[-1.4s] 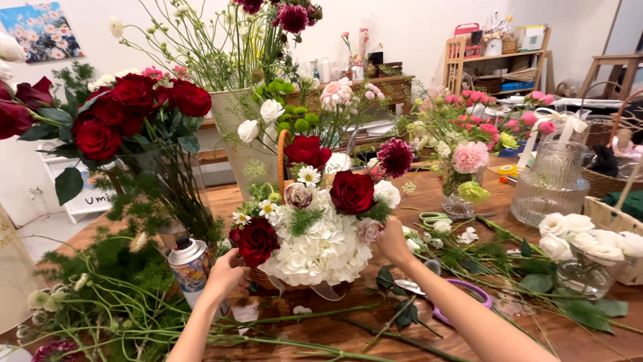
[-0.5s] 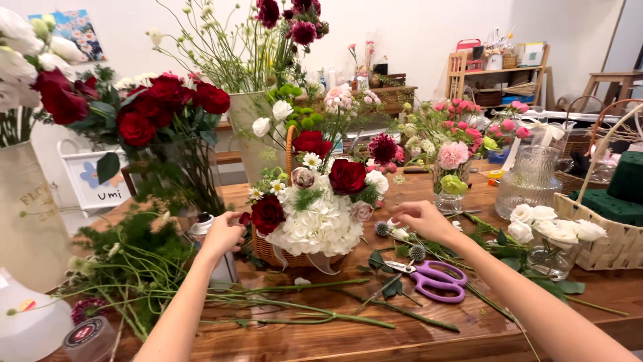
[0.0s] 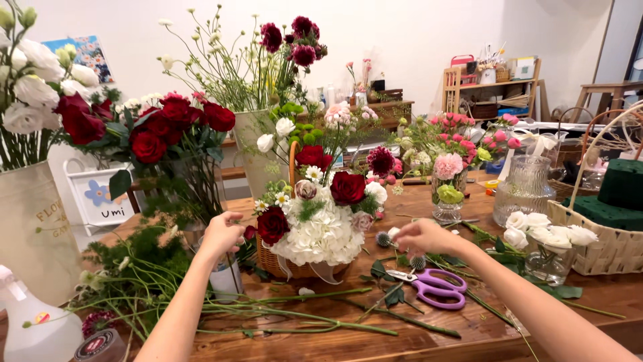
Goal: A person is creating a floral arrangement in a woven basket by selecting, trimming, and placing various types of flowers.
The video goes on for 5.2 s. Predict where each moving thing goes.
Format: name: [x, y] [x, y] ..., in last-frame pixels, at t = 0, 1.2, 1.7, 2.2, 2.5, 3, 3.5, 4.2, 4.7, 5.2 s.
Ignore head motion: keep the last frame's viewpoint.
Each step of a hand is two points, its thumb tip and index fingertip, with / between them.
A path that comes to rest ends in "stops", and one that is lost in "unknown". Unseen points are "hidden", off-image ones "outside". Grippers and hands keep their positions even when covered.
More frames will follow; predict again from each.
purple-handled scissors: [430, 286] [430, 286] [430, 286] [430, 286] [431, 283] [445, 252] [339, 62] [129, 107] [88, 139] [27, 156]
short white lisianthus bloom: [376, 192] [380, 199] [404, 175] [426, 212] [443, 245] hidden hidden hidden hidden hidden
left hand: [242, 230]/[240, 218] [258, 259]/[263, 253] [261, 257]/[264, 251] [264, 264]/[266, 256] [272, 262]/[276, 256] [245, 234]/[256, 226] [133, 133]/[155, 126] outside/[1, 180] outside outside
right hand: [398, 241]/[392, 239] [356, 227]/[356, 226] [375, 206]/[367, 203] [421, 269]/[417, 260] [433, 289]/[419, 271] [429, 244]/[431, 247] [345, 87]/[347, 59] [152, 134]/[155, 135] [110, 161]/[114, 159] [45, 181]/[18, 156]

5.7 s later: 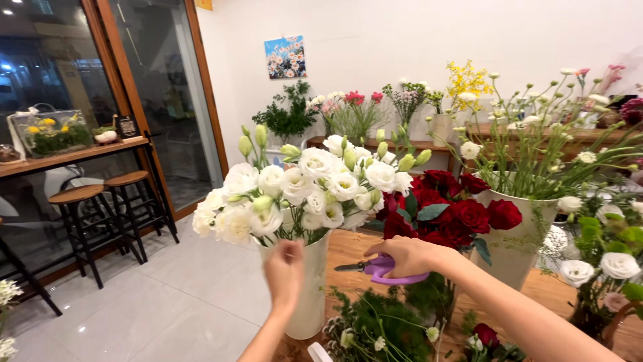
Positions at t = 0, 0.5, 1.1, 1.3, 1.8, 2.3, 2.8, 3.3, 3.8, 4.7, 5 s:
purple-handled scissors: [382, 268] [411, 267] [388, 264] [378, 259] [375, 261] [386, 263] [384, 265] [368, 269] [350, 269] [333, 270] [331, 267]
white lisianthus stem: hidden hidden hidden hidden hidden [349, 170] [322, 160] [273, 191] [267, 200] [314, 124] [300, 128]
left hand: [299, 242]/[303, 250] [334, 221]/[332, 207] [332, 201]/[335, 203] [322, 202]/[326, 201] [318, 200]/[315, 215] [338, 219]/[338, 210] [329, 210]/[330, 207] [296, 210]/[301, 206] [298, 216]/[301, 216] [314, 157]/[316, 164] [313, 160]/[317, 169]
right hand: [382, 279]/[363, 258] [412, 280]/[397, 262] [379, 276]/[376, 269] [364, 272]/[364, 265] [363, 279]/[361, 265] [376, 278]/[377, 262] [376, 283]/[372, 267] [363, 278]/[354, 269] [330, 267]/[333, 267] [320, 255]/[322, 278] [321, 248]/[317, 275]

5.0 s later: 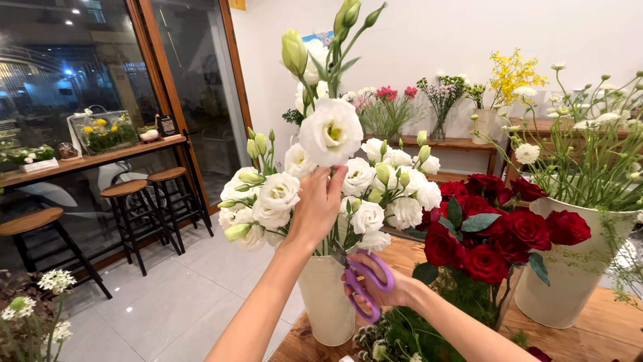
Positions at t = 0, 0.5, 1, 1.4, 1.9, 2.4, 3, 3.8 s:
purple-handled scissors: [362, 279] [365, 278] [387, 296] [407, 287] [448, 301] [541, 315] outside outside
white lisianthus stem: [331, 133] [307, 137] [353, 147] [344, 193] [358, 275] [543, 259] outside outside
left hand: [344, 167]/[348, 175] [338, 172]/[346, 185] [332, 181]/[333, 196] [336, 218]/[337, 232] [352, 274]/[351, 265] [512, 284]/[493, 285] outside outside
right hand: [350, 255]/[346, 283] [347, 277]/[361, 287] [373, 300]/[373, 303] [391, 294]/[396, 295] [425, 303]/[438, 308] [491, 290]/[511, 303] outside outside

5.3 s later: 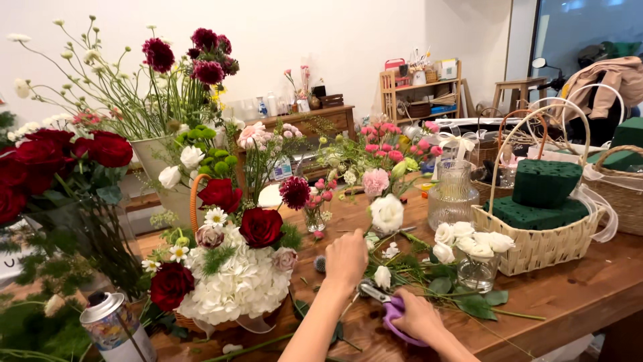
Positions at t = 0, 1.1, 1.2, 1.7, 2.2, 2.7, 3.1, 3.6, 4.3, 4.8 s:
white lisianthus stem: [386, 214] [369, 243] [366, 238] [389, 233] [365, 226] [332, 226] [323, 218] [320, 220] [357, 221] [357, 227]
left hand: [357, 243]/[358, 247] [351, 273]/[341, 274] [352, 274]/[342, 273] [361, 277]/[352, 272] [290, 350]/[289, 350] [192, 341]/[192, 340] [201, 350]/[199, 354] [202, 351]/[198, 356] [320, 309]/[328, 299] [366, 257]/[363, 260]
right hand: [390, 321]/[393, 299] [391, 324]/[384, 300] [391, 325]/[384, 300] [343, 293]/[339, 283] [323, 260]/[327, 267] [313, 256]/[311, 258] [306, 254]/[307, 263] [313, 261]/[312, 263] [325, 265]/[334, 271] [369, 307]/[364, 301]

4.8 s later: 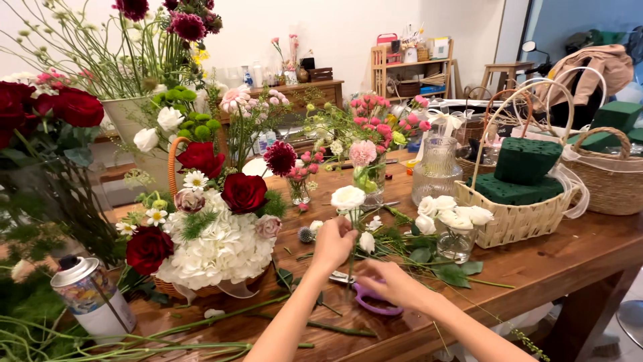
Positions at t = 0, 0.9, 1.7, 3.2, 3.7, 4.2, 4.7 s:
purple-handled scissors: [370, 295] [388, 282] [389, 287] [371, 282] stops
white lisianthus stem: [348, 199] [316, 196] [310, 197] [328, 176] [303, 178] [296, 186] [293, 190]
left hand: [355, 231]/[353, 234] [337, 225]/[335, 230] [329, 228]/[329, 230] [256, 325]/[258, 322] [169, 310]/[176, 308] [149, 281]/[156, 278] [146, 256]/[138, 251]
right hand: [356, 280]/[352, 274] [366, 296]/[382, 280] [369, 309]/[386, 286] [294, 206]/[291, 205] [277, 213]/[275, 217] [279, 219]/[282, 226] [285, 231]/[285, 233]

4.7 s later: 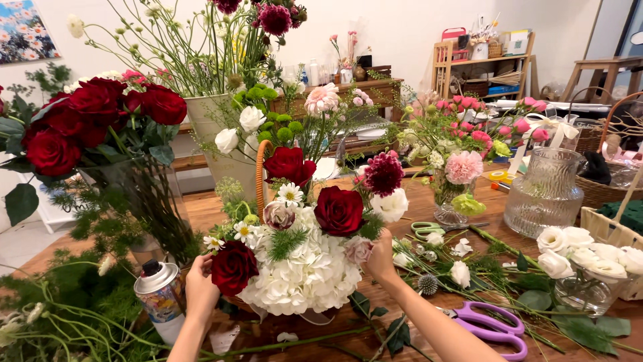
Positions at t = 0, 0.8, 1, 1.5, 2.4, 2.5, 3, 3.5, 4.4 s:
white lisianthus stem: [390, 204] [386, 202] [388, 209] [383, 211] [376, 203] [379, 208] stops
left hand: [225, 261]/[216, 253] [226, 264]/[218, 261] [226, 266]/[218, 259] [225, 263]/[217, 259] [225, 265]/[216, 257] [224, 264]/[213, 254] [217, 266]/[220, 255] [183, 252]/[188, 241] [309, 275]/[315, 271]
right hand: [368, 246]/[370, 250] [377, 230]/[362, 243] [380, 228]/[356, 247] [350, 241]/[357, 250] [342, 238]/[345, 237] [359, 226]/[353, 229] [357, 242]/[357, 250] [429, 292]/[425, 290] [466, 283]/[458, 281]

